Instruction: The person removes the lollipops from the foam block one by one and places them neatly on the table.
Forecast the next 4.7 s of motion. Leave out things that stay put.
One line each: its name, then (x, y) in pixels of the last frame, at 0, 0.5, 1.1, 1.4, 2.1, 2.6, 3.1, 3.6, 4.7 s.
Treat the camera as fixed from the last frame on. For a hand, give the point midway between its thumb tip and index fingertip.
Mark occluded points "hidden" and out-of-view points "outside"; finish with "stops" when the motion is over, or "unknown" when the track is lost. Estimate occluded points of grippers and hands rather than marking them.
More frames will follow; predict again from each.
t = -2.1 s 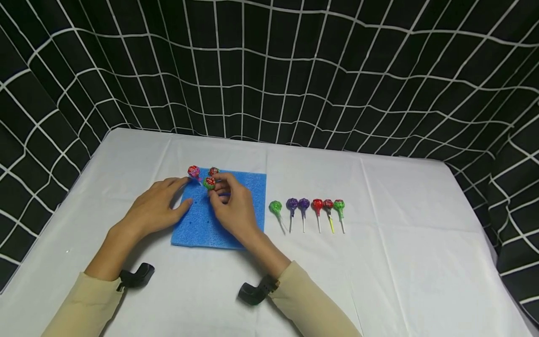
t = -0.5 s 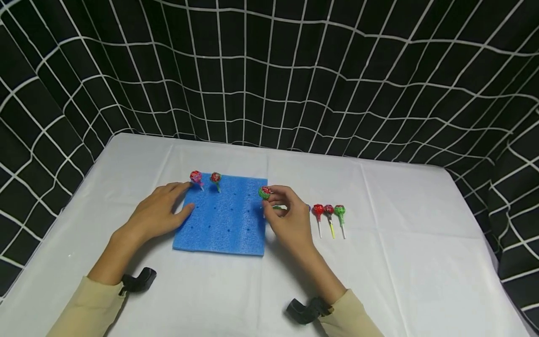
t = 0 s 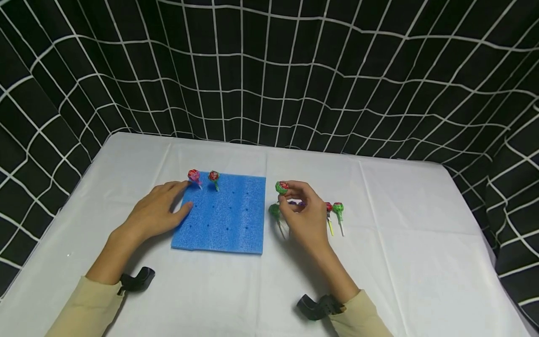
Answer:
green lollipop with red-and-white top: (281, 188) (294, 191) (317, 188) (327, 188) (345, 197) (352, 200) (353, 203) (351, 206) (348, 208)
right hand: (292, 190) (304, 193) (325, 191) (333, 190) (349, 198) (357, 201) stops

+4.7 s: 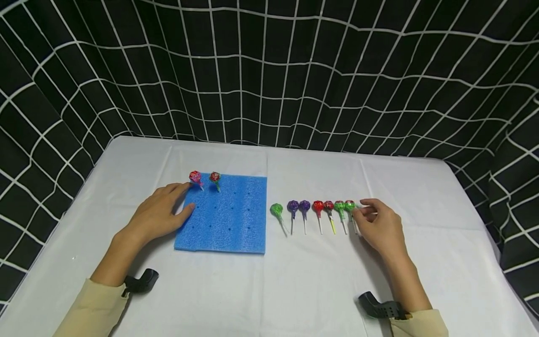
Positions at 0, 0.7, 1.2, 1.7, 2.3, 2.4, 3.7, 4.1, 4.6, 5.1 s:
right hand: (361, 202) (352, 195) (322, 190) (290, 183) (245, 179) (242, 178) (233, 179) stops

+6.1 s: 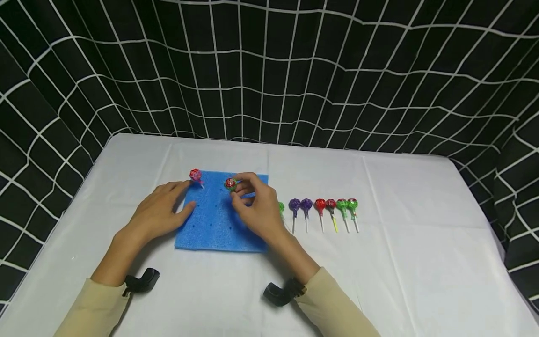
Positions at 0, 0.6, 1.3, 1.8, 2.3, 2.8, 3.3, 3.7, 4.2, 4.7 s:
green lollipop with dark red top: (230, 184) (253, 188) (288, 186) (316, 184) (336, 187) (354, 190) (363, 196) (366, 201) stops
right hand: (248, 186) (266, 190) (300, 188) (324, 187) (341, 189) (358, 192) (367, 197) (372, 201) stops

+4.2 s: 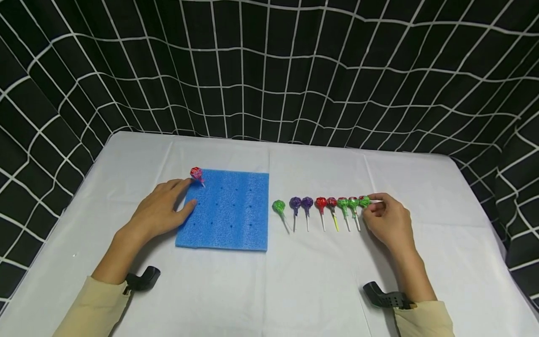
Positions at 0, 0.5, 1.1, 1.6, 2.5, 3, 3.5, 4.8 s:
right hand: (371, 201) (370, 200) (373, 196) (371, 192) (327, 179) (294, 177) (259, 179) (218, 175)

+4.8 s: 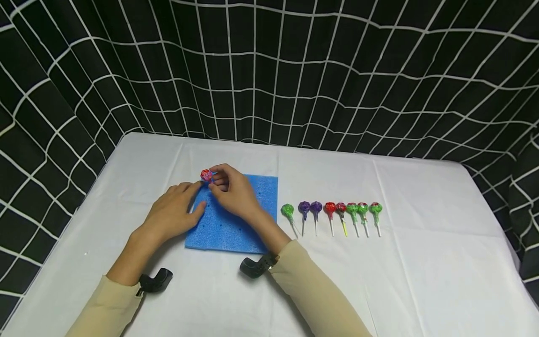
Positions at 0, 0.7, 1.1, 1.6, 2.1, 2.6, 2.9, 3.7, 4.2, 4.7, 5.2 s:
pink lollipop: (206, 176) (206, 176) (209, 170) (220, 168) (237, 179) (274, 182) (293, 187) (316, 190) (344, 185) (357, 185) (387, 190)
right hand: (228, 178) (226, 175) (229, 171) (237, 170) (253, 182) (286, 185) (302, 189) (323, 193) (348, 188) (361, 186) (387, 191)

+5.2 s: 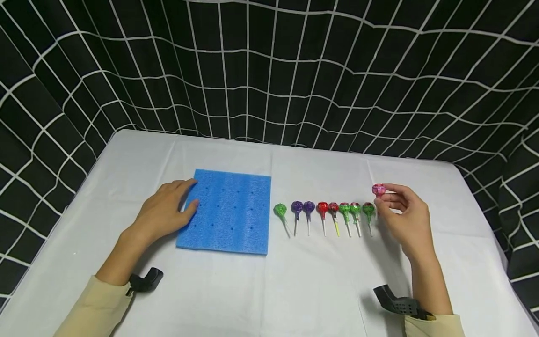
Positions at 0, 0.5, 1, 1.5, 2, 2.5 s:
pink lollipop: (379, 190) (382, 203) (379, 209) stops
right hand: (379, 191) (385, 204) (383, 208) (379, 207) (384, 202) unknown

